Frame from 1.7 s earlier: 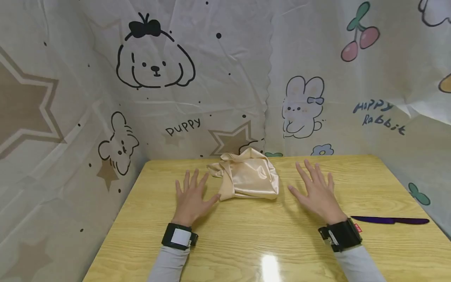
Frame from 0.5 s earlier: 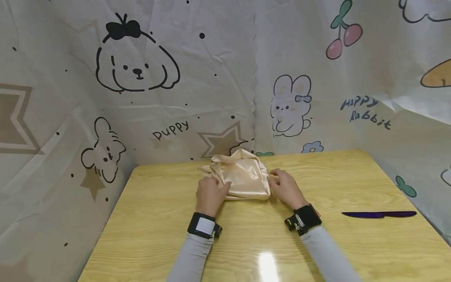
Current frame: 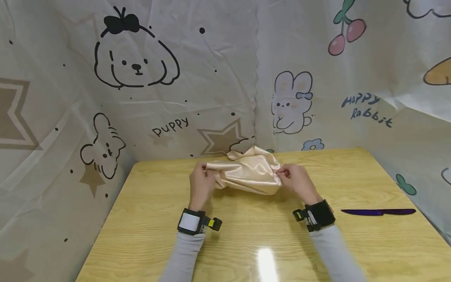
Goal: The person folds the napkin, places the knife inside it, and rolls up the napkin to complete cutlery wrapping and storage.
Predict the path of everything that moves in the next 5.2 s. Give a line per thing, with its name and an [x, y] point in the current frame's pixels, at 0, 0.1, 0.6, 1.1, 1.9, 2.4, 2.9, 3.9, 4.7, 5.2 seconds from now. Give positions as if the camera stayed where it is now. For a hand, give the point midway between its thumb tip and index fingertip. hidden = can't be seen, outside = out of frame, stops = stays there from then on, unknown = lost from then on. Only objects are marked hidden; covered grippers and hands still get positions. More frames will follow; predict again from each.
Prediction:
cream satin napkin: [247, 171] [248, 171] [248, 202] [251, 203] [259, 189] [259, 187] [262, 186] [262, 192] [262, 191] [264, 200]
left hand: [206, 167] [201, 164] [188, 182] [193, 193] [192, 173] [193, 176] [195, 201] [184, 203] [182, 192] [184, 211]
right hand: [270, 171] [278, 168] [286, 174] [276, 187] [309, 167] [308, 168] [320, 193] [326, 198] [328, 193] [323, 207]

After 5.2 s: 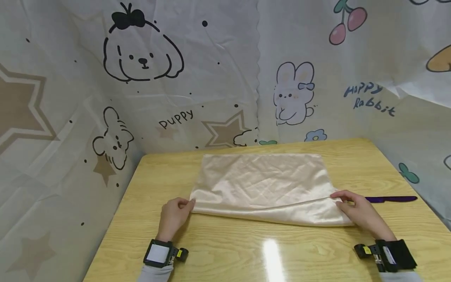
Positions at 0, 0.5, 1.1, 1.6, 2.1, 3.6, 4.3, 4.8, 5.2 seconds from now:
cream satin napkin: [266, 189] [265, 185] [263, 187] [264, 179] [264, 201] [261, 197] [261, 210] stops
left hand: [190, 199] [188, 190] [185, 206] [186, 193] [184, 202] [185, 234] [181, 228] [193, 228] [183, 207]
right hand: [324, 195] [323, 186] [331, 205] [338, 199] [336, 203] [333, 219] [339, 218] [319, 224] [300, 221]

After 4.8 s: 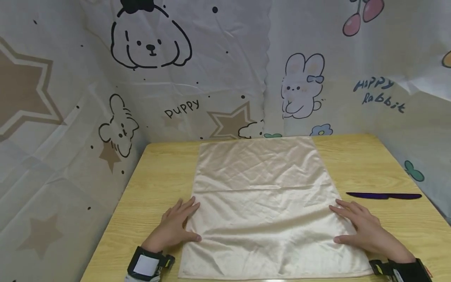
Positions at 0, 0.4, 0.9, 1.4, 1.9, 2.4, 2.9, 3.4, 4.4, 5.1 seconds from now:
cream satin napkin: [266, 204] [265, 205] [266, 205] [266, 204] [270, 196] [292, 183] [295, 178] stops
left hand: [197, 217] [188, 197] [176, 184] [177, 184] [177, 185] [176, 185] [176, 186] [176, 186] [178, 187] [191, 182]
right hand: [322, 218] [303, 214] outside [192, 247] [252, 167] [292, 140] [301, 139] [299, 140] [309, 156] [319, 164]

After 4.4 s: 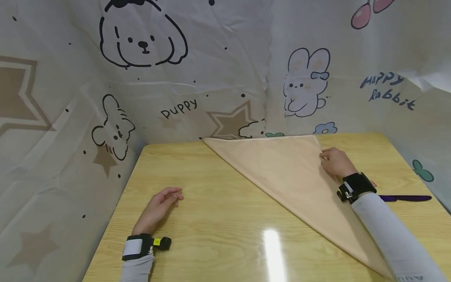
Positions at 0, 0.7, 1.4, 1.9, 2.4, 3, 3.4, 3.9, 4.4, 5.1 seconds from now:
cream satin napkin: [300, 180] [298, 181] [298, 180] [264, 185] [243, 193] [247, 194] stops
purple knife: [394, 198] [394, 198] [394, 198] [394, 198] [394, 198] [394, 198] [394, 198] [394, 196] [385, 198] [353, 192]
left hand: [177, 190] [190, 185] [223, 163] [194, 191] [170, 219] [144, 215] [144, 216] [140, 211] stops
right hand: [312, 156] [324, 165] [369, 259] [358, 223] [343, 203] [351, 207] [355, 207] [393, 194] [385, 199] [353, 195]

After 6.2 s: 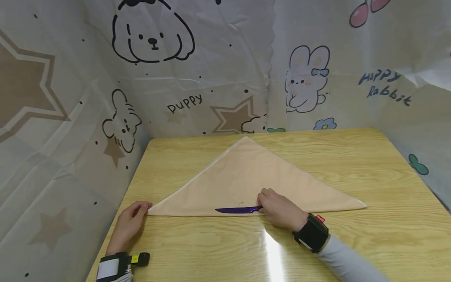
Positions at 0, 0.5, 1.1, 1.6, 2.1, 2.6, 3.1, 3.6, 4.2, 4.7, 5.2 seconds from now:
cream satin napkin: [250, 183] [250, 183] [250, 183] [250, 183] [252, 183] [260, 180] [261, 180] [262, 179] [260, 182] [251, 181] [245, 179]
purple knife: [250, 209] [246, 211] [274, 209] [274, 209] [274, 209] [274, 209] [274, 209] [274, 209] [274, 209] [274, 209] hidden
left hand: [146, 200] [147, 200] [146, 205] [147, 204] [176, 189] [255, 201] [271, 208] [257, 189] [194, 184] stops
right hand: [254, 206] [249, 208] [322, 194] [351, 203] [350, 204] [351, 204] [352, 204] [351, 205] [346, 197] [275, 180] [213, 205]

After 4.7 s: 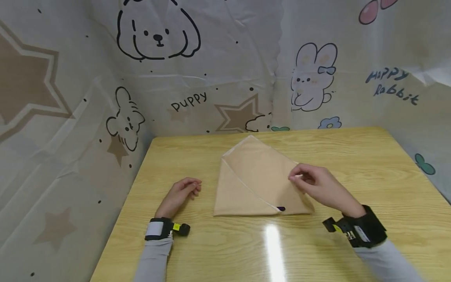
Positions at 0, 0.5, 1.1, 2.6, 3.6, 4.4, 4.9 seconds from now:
cream satin napkin: [257, 180] [251, 178] [251, 176] [254, 177] [254, 174] stops
left hand: [195, 181] [196, 181] [204, 186] [236, 210] [238, 199] stops
right hand: [283, 179] [218, 205] [230, 203] [264, 209] [261, 204] [263, 206] [262, 202]

